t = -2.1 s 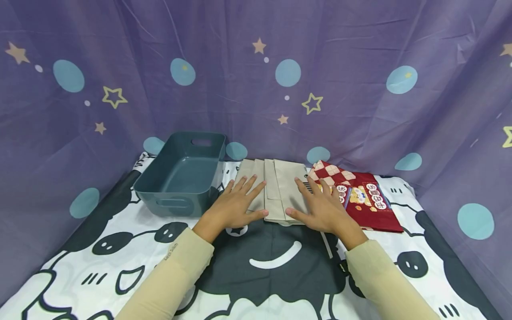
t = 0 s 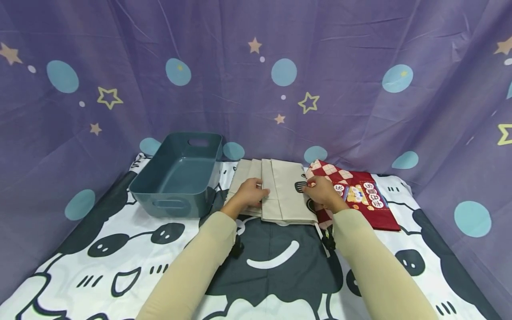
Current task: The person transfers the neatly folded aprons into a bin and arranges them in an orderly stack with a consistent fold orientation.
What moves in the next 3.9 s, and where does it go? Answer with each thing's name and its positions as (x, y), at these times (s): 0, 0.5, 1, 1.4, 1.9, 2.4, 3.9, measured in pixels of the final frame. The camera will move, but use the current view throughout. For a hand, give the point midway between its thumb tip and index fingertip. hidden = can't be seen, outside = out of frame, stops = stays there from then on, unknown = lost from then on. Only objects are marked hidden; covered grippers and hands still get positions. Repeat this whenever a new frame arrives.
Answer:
folded beige apron with utensil print: (285, 190) (285, 189) (284, 185) (284, 179) (283, 169) (279, 158) (234, 149)
left hand: (260, 186) (260, 187) (259, 182) (258, 176) (256, 167) (250, 156) (202, 146)
right hand: (299, 186) (298, 186) (299, 181) (299, 174) (298, 165) (295, 155) (252, 143)

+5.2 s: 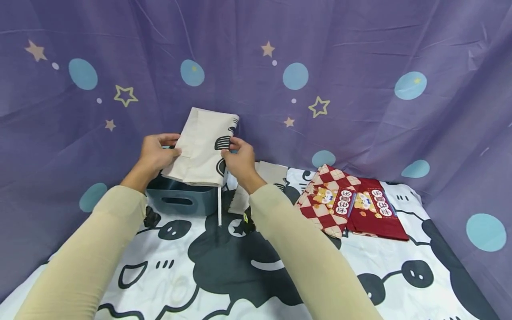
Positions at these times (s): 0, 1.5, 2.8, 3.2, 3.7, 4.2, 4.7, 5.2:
folded beige apron with utensil print: (205, 147) (195, 175) stops
folded beige apron with utensil print: (268, 178) (268, 178) (268, 178) (268, 178) (268, 178) (268, 178) (268, 178) (262, 191)
left hand: (174, 144) (172, 151) (227, 153) (249, 161) (257, 175) (251, 183) (246, 191) (246, 192)
right hand: (221, 143) (211, 155) (252, 157) (266, 162) (275, 171) (275, 178) (274, 186) (275, 195)

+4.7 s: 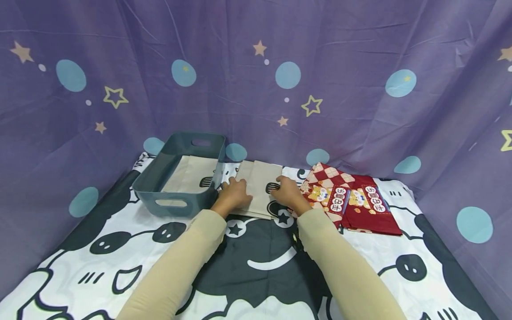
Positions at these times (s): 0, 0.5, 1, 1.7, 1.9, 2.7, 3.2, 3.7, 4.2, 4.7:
folded beige apron with utensil print: (258, 188) (258, 189) (258, 187) (261, 181) (264, 178) (267, 166) (265, 160) (261, 154) (251, 150) (238, 149)
left hand: (242, 191) (241, 193) (236, 190) (240, 178) (241, 175) (241, 162) (239, 156) (233, 150) (222, 146) (208, 145)
right hand: (269, 185) (271, 194) (268, 192) (274, 181) (276, 178) (281, 165) (278, 158) (273, 152) (264, 148) (252, 148)

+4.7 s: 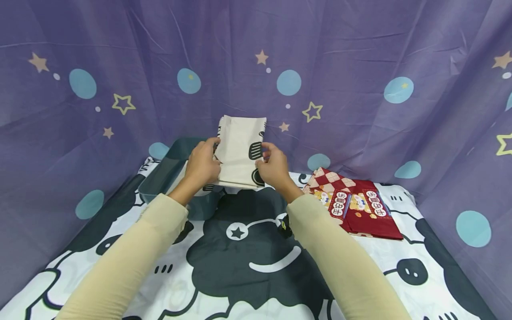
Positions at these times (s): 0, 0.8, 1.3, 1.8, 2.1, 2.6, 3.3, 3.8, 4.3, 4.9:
folded beige apron with utensil print: (241, 152) (218, 151) (204, 153) (196, 155) (194, 157) (192, 158) (198, 174) stops
left hand: (212, 149) (188, 148) (175, 149) (168, 152) (167, 155) (165, 158) (171, 160) (187, 158) (210, 157) (236, 165)
right hand: (254, 152) (229, 152) (216, 153) (209, 156) (209, 157) (210, 158) (212, 159) (222, 156) (238, 156) (270, 162)

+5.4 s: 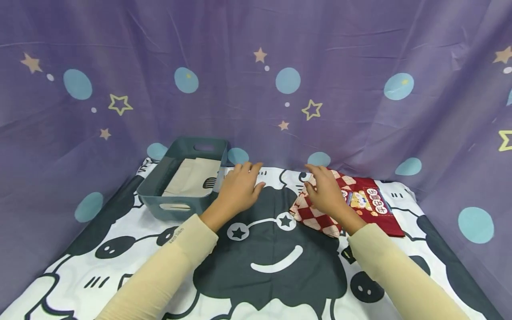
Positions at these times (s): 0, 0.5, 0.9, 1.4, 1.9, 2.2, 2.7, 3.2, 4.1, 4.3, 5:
folded red and cream checkered apron: (320, 204) (320, 204) (320, 204) (320, 204) (325, 200) (325, 199) (325, 200) (324, 199) (320, 192) (318, 191) (309, 186)
left hand: (257, 173) (277, 183) (287, 191) (292, 193) (298, 195) (300, 198) (294, 205) (295, 199) (291, 195) (289, 194) (280, 190)
right hand: (299, 174) (326, 184) (334, 190) (342, 192) (338, 197) (335, 199) (334, 196) (335, 191) (333, 181) (330, 180) (322, 177)

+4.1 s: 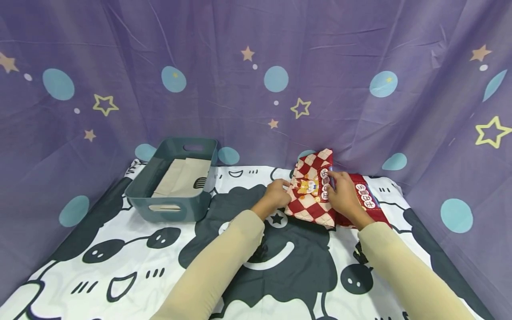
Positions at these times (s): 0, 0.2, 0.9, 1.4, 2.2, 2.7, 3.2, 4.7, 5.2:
folded red and cream checkered apron: (310, 188) (308, 187) (299, 183) (290, 181) (275, 177) (264, 168) (252, 158) (204, 146) (189, 148)
left hand: (282, 193) (280, 192) (271, 188) (263, 186) (246, 181) (235, 172) (222, 163) (172, 152) (157, 153)
right hand: (322, 178) (320, 177) (311, 174) (303, 173) (287, 169) (277, 160) (265, 150) (219, 139) (202, 144)

